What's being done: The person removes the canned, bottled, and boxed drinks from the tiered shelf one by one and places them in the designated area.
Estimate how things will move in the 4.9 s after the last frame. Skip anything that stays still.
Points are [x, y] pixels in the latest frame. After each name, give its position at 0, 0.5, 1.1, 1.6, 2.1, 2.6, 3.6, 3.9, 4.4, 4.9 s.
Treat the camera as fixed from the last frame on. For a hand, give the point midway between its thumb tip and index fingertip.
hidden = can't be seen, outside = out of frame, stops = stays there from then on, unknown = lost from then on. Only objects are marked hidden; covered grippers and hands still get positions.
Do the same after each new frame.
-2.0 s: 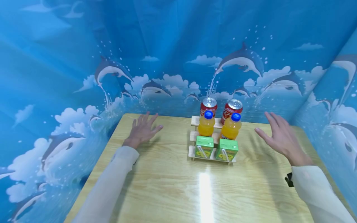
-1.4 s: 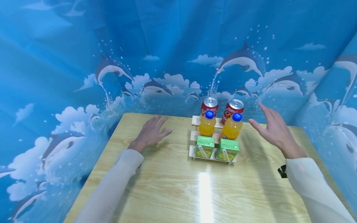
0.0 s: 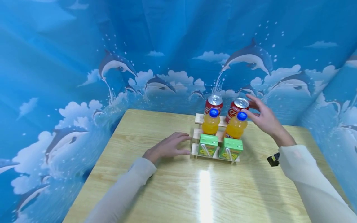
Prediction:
red cola can: [237, 110] [237, 110] [237, 110] [238, 109] [248, 107] [263, 112] [287, 129] [291, 132] [295, 137] [295, 140]
right hand: [245, 101] [242, 103] [241, 104] [241, 103] [252, 100] [268, 103] [295, 121] [300, 125] [306, 130] [306, 133]

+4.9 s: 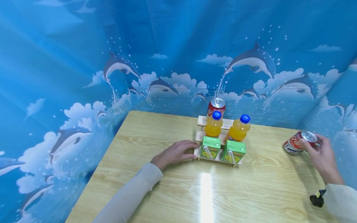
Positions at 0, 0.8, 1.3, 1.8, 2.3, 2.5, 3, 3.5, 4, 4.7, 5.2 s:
red cola can: [298, 143] [295, 143] [295, 142] [287, 145] stops
right hand: [309, 136] [306, 136] [306, 134] [305, 124] [294, 116] [288, 112] [277, 105] [263, 100] [251, 96] [235, 93] [226, 95]

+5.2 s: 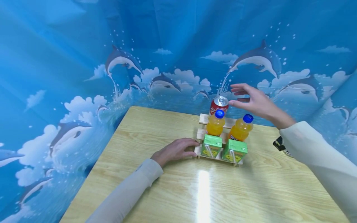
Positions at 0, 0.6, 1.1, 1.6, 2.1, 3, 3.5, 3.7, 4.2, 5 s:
red cola can with yellow band: [219, 107] [219, 107] [219, 106] [219, 106] [219, 106] [227, 101] [233, 100] [237, 100] [245, 101] [261, 109]
right hand: [229, 94] [221, 97] [218, 101] [217, 103] [217, 104] [226, 95] [234, 91] [238, 92] [247, 93] [265, 99]

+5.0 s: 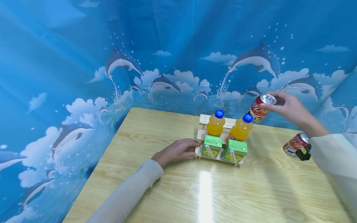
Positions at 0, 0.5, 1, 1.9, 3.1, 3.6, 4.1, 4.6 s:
red cola can with yellow band: [261, 108] [267, 114] [269, 120] [271, 130] [271, 137] stops
right hand: [264, 99] [270, 104] [273, 111] [274, 120] [278, 129] [278, 129] [279, 126] [279, 117]

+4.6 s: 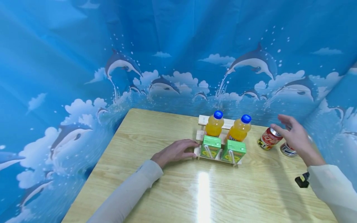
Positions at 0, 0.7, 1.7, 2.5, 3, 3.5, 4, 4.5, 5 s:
orange soda bottle with blue cap: [240, 129] [240, 129] [240, 129] [239, 129] [239, 129] [239, 129] [239, 129] [241, 128] [247, 128]
right hand: [276, 118] [264, 114] [248, 116] [238, 119] [238, 122] [239, 123] [238, 122] [241, 121] [248, 120]

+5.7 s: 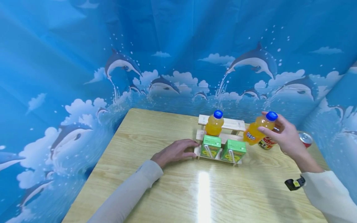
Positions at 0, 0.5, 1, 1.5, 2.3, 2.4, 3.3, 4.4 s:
orange soda bottle with blue cap: [259, 129] [267, 133] [276, 139] [288, 145] [304, 153] [305, 154] [316, 159] [315, 163]
right hand: [261, 119] [270, 123] [279, 129] [290, 135] [308, 143] [310, 144] [324, 149] [325, 152]

